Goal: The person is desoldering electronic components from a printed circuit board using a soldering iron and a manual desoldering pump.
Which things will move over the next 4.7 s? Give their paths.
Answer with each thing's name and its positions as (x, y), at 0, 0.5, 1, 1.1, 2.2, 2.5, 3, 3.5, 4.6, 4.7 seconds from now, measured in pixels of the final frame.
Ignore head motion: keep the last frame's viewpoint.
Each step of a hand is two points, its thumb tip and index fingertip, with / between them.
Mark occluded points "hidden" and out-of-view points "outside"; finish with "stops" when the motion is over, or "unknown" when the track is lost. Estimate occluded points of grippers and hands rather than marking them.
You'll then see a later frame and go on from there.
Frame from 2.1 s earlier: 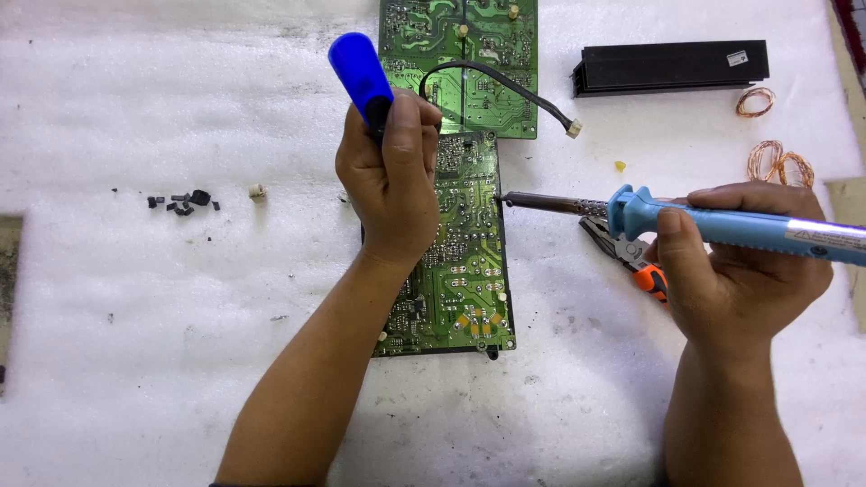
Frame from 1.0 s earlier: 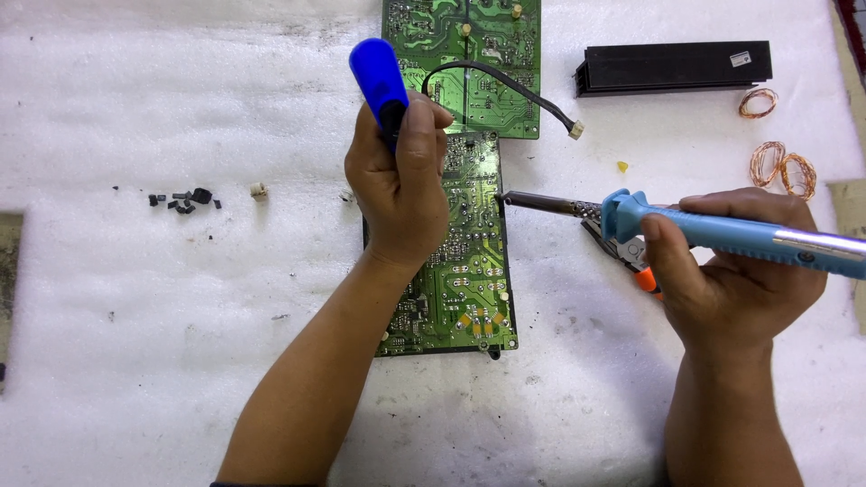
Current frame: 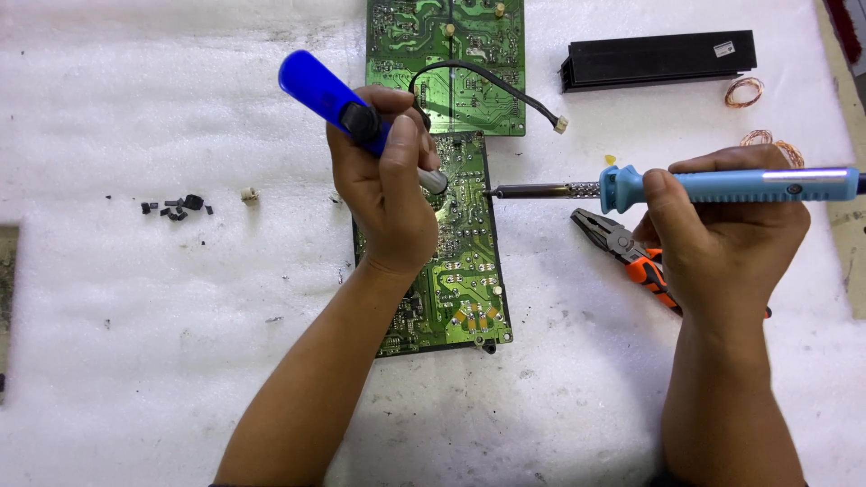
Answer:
light blue soldering iron: (647, 188) (654, 187) (722, 171) (718, 172) (650, 179) (656, 170) (679, 164) (755, 162) (732, 167) (708, 170)
blue and silver desoldering pump: (379, 137) (390, 128) (423, 129) (427, 133) (309, 128) (303, 106) (440, 267) (373, 305) (341, 318) (349, 321)
green circuit board with black cable: (432, 245) (432, 245) (432, 245) (432, 245) (432, 245) (432, 245) (432, 245) (399, 239) (385, 243) (386, 247)
left hand: (404, 124)/(402, 108) (409, 124)/(403, 92) (455, 129)/(444, 95) (455, 131)/(448, 98) (279, 96)/(297, 49) (311, 80)/(293, 46) (565, 319)/(488, 283) (428, 295)/(426, 301) (414, 318)/(377, 309) (418, 319)/(379, 319)
right hand: (651, 170)/(683, 182) (661, 168)/(689, 179) (755, 155)/(773, 159) (746, 157)/(766, 161) (665, 160)/(680, 171) (676, 146)/(685, 161) (698, 138)/(710, 152) (811, 139)/(806, 148) (785, 140)/(776, 160) (746, 143)/(750, 157)

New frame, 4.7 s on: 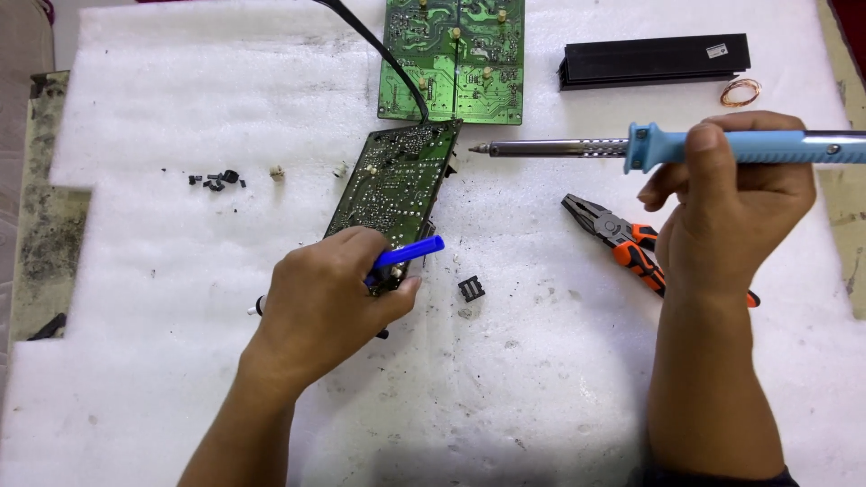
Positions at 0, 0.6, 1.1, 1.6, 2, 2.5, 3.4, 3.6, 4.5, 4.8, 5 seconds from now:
light blue soldering iron: (674, 147) (624, 156) (677, 152) (694, 146) (664, 155) (722, 134) (811, 101) (801, 100) (733, 111) (742, 111) (720, 114)
blue and silver desoldering pump: (349, 276) (399, 291) (351, 278) (316, 289) (374, 311) (374, 257) (411, 75) (320, 86) (319, 147) (312, 148) (311, 161)
green circuit board with black cable: (386, 214) (398, 221) (380, 212) (363, 215) (376, 228) (401, 240) (401, 240) (387, 236) (388, 243) (380, 246) (393, 255)
left hand: (411, 280)/(375, 276) (447, 284)/(433, 288) (410, 280)/(390, 261) (363, 278)/(351, 267) (417, 308)/(405, 301) (424, 241)/(416, 232) (449, 71)/(433, 86) (353, 93)/(343, 104) (389, 167)/(355, 154) (373, 169)/(325, 164) (367, 177)/(336, 174)
right hand: (705, 120)/(713, 135) (633, 132)/(652, 142) (712, 128)/(716, 143) (735, 124)/(743, 134) (692, 129)/(702, 145) (816, 161)/(783, 152) (839, 153)/(823, 153) (817, 129)/(787, 121) (783, 98)/(770, 113) (790, 100)/(781, 109) (765, 97)/(759, 111)

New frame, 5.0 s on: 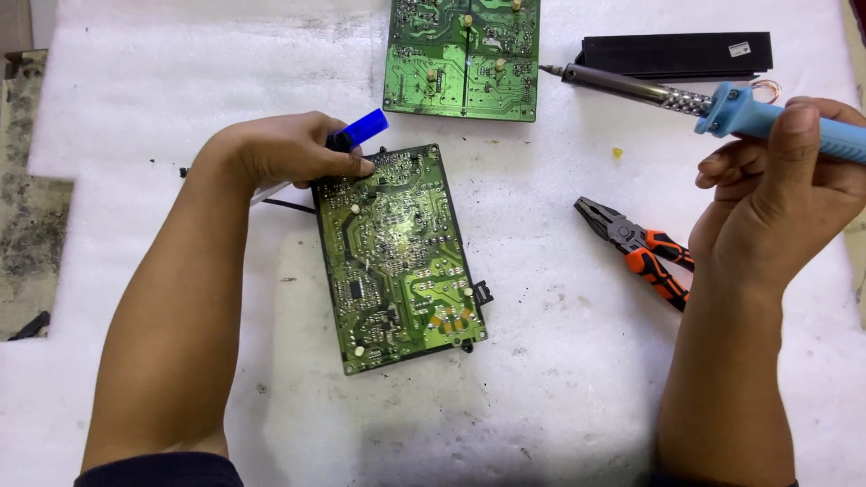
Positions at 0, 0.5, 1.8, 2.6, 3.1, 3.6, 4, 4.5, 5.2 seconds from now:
light blue soldering iron: (752, 118) (681, 136) (690, 119) (765, 114) (766, 106) (619, 119) (628, 149) (650, 157) (629, 171)
blue and silver desoldering pump: (314, 154) (333, 131) (301, 259) (357, 104) (311, 136) (360, 180) (373, 164) (366, 135) (366, 186)
green circuit board with black cable: (398, 254) (416, 246) (382, 235) (443, 131) (465, 137) (457, 137) (475, 135) (488, 136) (488, 136)
left hand: (373, 172)/(339, 168) (403, 162)/(384, 136) (416, 315)/(367, 154) (388, 144)/(505, 147) (340, 104)/(361, 34) (395, 168)/(392, 175) (406, 151)/(400, 124) (411, 97)/(402, 92) (390, 174)/(367, 129)
right hand: (805, 103)/(793, 116) (709, 115)/(718, 123) (728, 95)/(727, 109) (816, 92)/(796, 113) (820, 89)/(783, 102) (647, 113)/(621, 121) (664, 151)/(635, 155) (690, 143)/(681, 151) (664, 141)/(659, 154)

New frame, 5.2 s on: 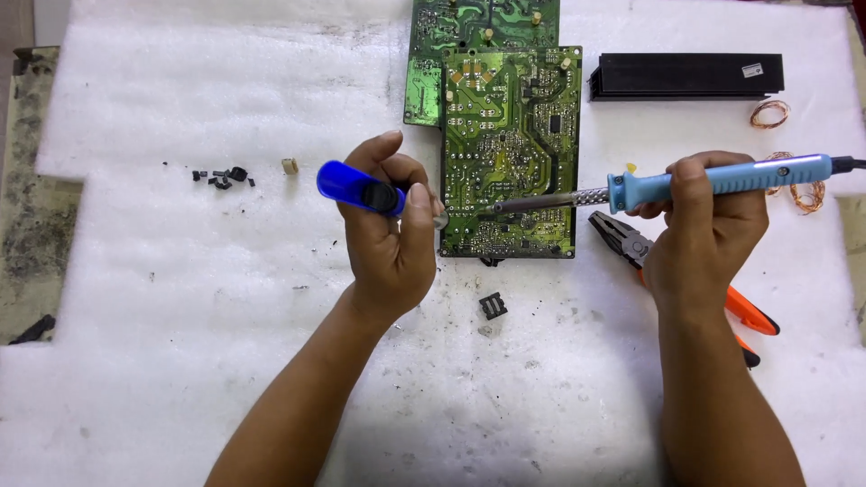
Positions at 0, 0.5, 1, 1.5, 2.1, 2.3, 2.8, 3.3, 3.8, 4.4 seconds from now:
light blue soldering iron: (649, 189) (634, 209) (636, 207) (664, 198) (654, 170) (593, 190) (580, 190) (662, 170) (682, 165) (687, 161)
blue and silver desoldering pump: (392, 202) (395, 203) (388, 198) (384, 215) (392, 246) (399, 247) (420, 258) (507, 282) (498, 277) (486, 272)
green circuit board with black cable: (510, 152) (510, 152) (510, 152) (510, 152) (510, 152) (516, 150) (537, 133) (596, 110) (609, 118) (616, 120)
left hand: (416, 190)/(396, 145) (431, 188)/(402, 143) (417, 183)/(390, 136) (440, 194)/(420, 180) (449, 256)/(422, 251) (451, 252)/(423, 260) (484, 253)/(492, 216) (547, 297)/(590, 210) (547, 287)/(562, 197) (533, 277)/(543, 208)
right hand: (687, 162)/(680, 174) (668, 182)/(664, 190) (671, 181)/(667, 189) (707, 170)/(699, 184) (641, 205)/(652, 214) (552, 237)/(558, 242) (511, 259)/(530, 225) (586, 213)/(614, 199) (618, 209)/(645, 191) (625, 207)/(660, 194)

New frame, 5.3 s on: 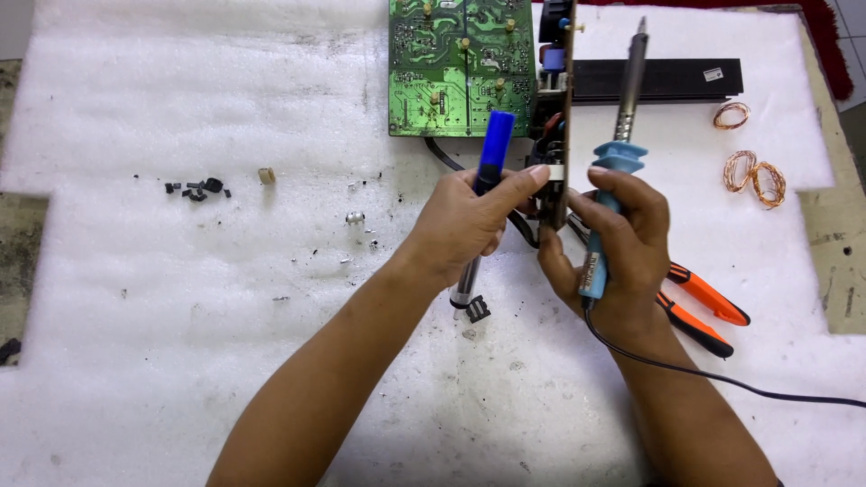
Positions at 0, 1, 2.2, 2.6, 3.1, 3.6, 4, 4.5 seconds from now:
light blue soldering iron: (613, 174) (626, 173) (627, 183) (622, 182) (722, 172) (748, 186) (694, 194) (622, 190)
blue and silver desoldering pump: (480, 214) (466, 224) (468, 240) (466, 238) (451, 239) (408, 224) (389, 245) (403, 262)
green circuit board with black cable: (556, 115) (558, 123) (558, 114) (568, 117) (564, 117) (521, 146) (511, 163) (485, 165)
left hand: (543, 172)/(530, 200) (521, 219)/(529, 198) (518, 242)/(528, 192) (516, 244)/(529, 195) (503, 226)/(520, 201) (460, 207)/(457, 204) (443, 232)/(433, 228) (445, 261)/(427, 261)
right hand: (551, 226)/(572, 193) (517, 258)/(573, 194) (518, 269)/(572, 210) (513, 275)/(566, 208) (681, 235)/(730, 205) (852, 189)/(809, 172) (779, 165)/(745, 169) (680, 162)/(661, 170)

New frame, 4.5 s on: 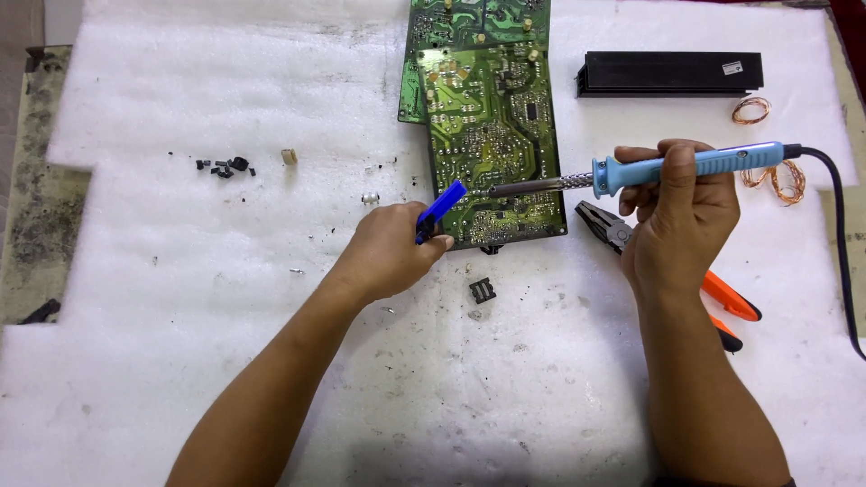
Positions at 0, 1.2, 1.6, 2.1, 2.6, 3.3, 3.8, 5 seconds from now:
light blue soldering iron: (628, 173) (617, 186) (611, 195) (606, 201) (597, 198) (610, 190) (606, 190) (579, 169)
blue and silver desoldering pump: (413, 241) (401, 190) (405, 189) (402, 171) (351, 136) (381, 177) (353, 174) (343, 155)
green circuit board with black cable: (494, 146) (474, 141) (486, 144) stops
left hand: (453, 241)/(436, 242) (446, 176)/(425, 142) (437, 186)/(428, 195) (433, 167)/(422, 173) (382, 117)/(383, 116) (401, 163)/(402, 158) (362, 163)/(371, 152) (356, 139)/(364, 118)
right hand: (686, 145)/(668, 153) (659, 161)/(658, 164) (652, 177)/(659, 175) (649, 189)/(659, 181) (633, 184)/(646, 181) (660, 171)/(658, 172) (652, 172)/(651, 173) (604, 136)/(614, 143)

